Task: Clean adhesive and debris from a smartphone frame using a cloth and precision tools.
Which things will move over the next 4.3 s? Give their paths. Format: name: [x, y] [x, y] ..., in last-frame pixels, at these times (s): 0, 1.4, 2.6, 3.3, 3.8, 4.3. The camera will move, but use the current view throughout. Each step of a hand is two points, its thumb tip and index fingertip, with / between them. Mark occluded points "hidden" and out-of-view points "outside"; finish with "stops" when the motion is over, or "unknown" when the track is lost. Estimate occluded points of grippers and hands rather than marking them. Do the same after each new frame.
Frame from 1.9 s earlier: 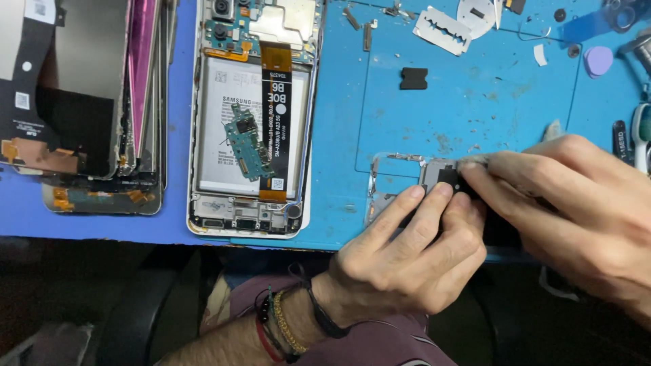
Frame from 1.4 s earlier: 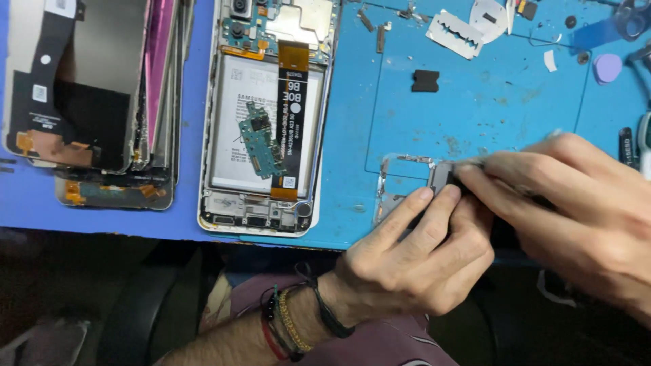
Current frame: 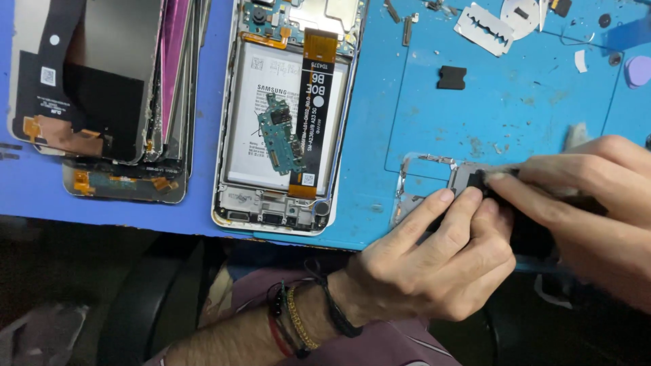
grey cleaning cloth: [544, 175] [518, 176] [533, 181] [537, 187] [537, 189] [541, 191]
left hand: [498, 214]/[496, 216] [493, 226]/[493, 222] [499, 228]/[494, 225] [491, 224]/[488, 222] stops
right hand: [524, 218]/[491, 183] [502, 223]/[470, 174] [512, 218]/[482, 180] [513, 223]/[483, 184] [512, 223]/[481, 184] [520, 223]/[485, 184]

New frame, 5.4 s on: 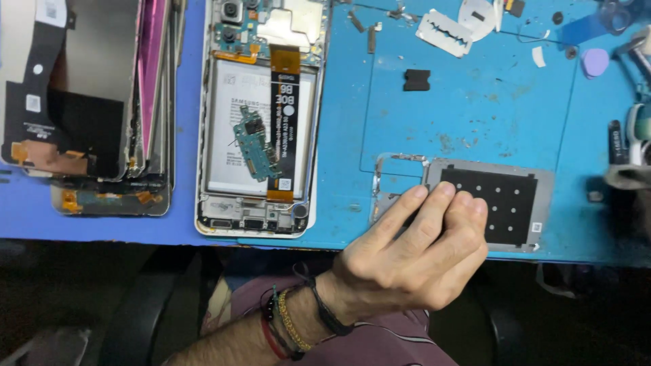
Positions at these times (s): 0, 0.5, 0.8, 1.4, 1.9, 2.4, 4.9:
grey cleaning cloth: hidden [642, 215] [642, 215] [642, 215] [642, 215] [642, 223] outside
silver precision screwdriver: [637, 53] [637, 53] outside [641, 74] stops
left hand: [469, 202]/[473, 206] [466, 212]/[496, 208] [471, 214]/[499, 206] [475, 215]/[506, 209] [475, 215]/[507, 208] [479, 214]/[508, 209] [471, 215]/[486, 206]

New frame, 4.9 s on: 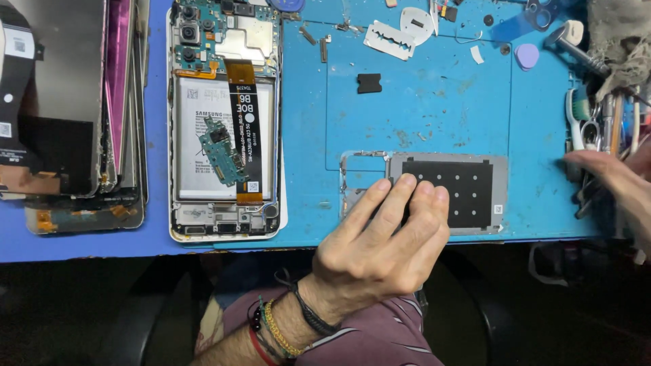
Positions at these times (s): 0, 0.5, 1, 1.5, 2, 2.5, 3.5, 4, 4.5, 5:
black precision tweezers: [576, 168] [582, 193] [290, 87] [289, 93] [282, 92] [262, 85] [308, 94] [316, 103] [333, 104] [346, 105]
left hand: [426, 200]/[438, 190] [420, 193]/[427, 191] [413, 174]/[409, 179] [413, 173]/[410, 180] [415, 176]/[412, 182] [415, 171]/[413, 183] [422, 175]/[418, 180] [422, 177]/[418, 184] stops

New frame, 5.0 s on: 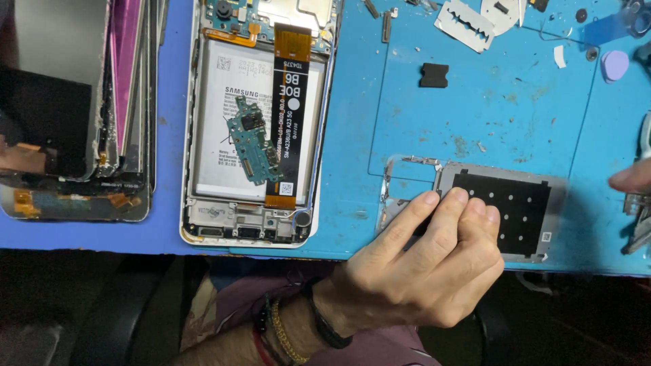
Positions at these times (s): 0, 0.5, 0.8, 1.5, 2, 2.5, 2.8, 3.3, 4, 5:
black precision tweezers: [574, 188] [561, 176] [560, 164] [537, 184] stops
left hand: [489, 204]/[479, 217] [483, 202]/[481, 208] stops
right hand: [639, 173]/[588, 168] [549, 175]/[552, 159] [552, 171]/[552, 140] [518, 192]/[541, 181] [522, 186]/[542, 171] [509, 195]/[541, 178] [505, 196]/[542, 182] [514, 188]/[541, 168] [507, 189]/[537, 171] [506, 193]/[547, 168]

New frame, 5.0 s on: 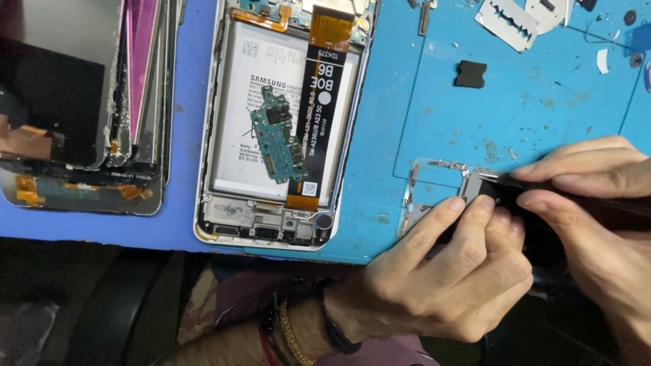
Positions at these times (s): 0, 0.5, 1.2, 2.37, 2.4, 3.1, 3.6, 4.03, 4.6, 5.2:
black precision tweezers: [565, 192] [557, 191] [562, 196] [565, 190] [565, 190] [573, 188] [569, 192] [564, 190] [569, 188] [580, 187]
left hand: [509, 211]/[498, 231] [508, 218]/[502, 226] [505, 208]/[499, 224] [506, 207]/[501, 222] [507, 207]/[502, 221] [510, 215]/[511, 216] [511, 208]/[507, 217] [514, 210]/[510, 219] stops
right hand: [527, 202]/[575, 179] [527, 198]/[566, 178] [520, 203]/[565, 185] [524, 199]/[554, 184] [524, 198]/[554, 184] [536, 189]/[577, 174] [528, 195]/[568, 183] [534, 190]/[561, 184] [534, 189]/[574, 177] [544, 187]/[583, 175]

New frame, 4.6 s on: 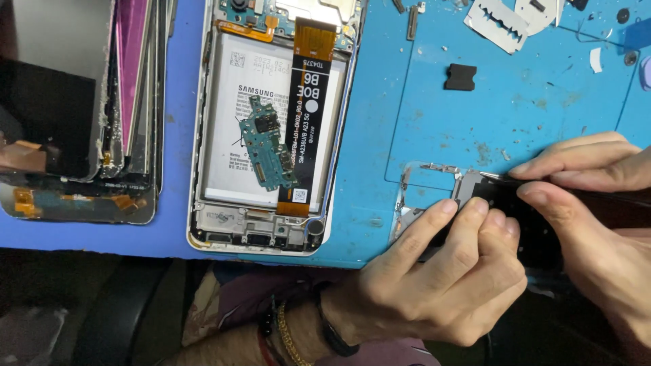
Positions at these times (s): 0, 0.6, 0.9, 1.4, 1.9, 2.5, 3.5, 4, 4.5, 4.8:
black precision tweezers: [565, 190] [575, 189] [567, 190] [565, 190] [564, 190] [561, 190] [559, 189] [606, 172] [607, 258] outside
left hand: [505, 214]/[504, 220] [503, 214]/[503, 220] [504, 214]/[502, 220] [501, 214]/[501, 220] [501, 216]/[500, 219] [500, 215]/[501, 221] [499, 213]/[498, 220] [508, 216]/[501, 228] [494, 243]/[526, 245] [481, 226]/[518, 229]
right hand: [529, 192]/[569, 179] [539, 189]/[578, 177] [535, 189]/[577, 175] [532, 188]/[567, 180] [528, 189]/[562, 182] [526, 191]/[566, 182] [522, 191]/[570, 175] [611, 180]/[611, 165] [549, 224]/[557, 192] [580, 236]/[642, 219]

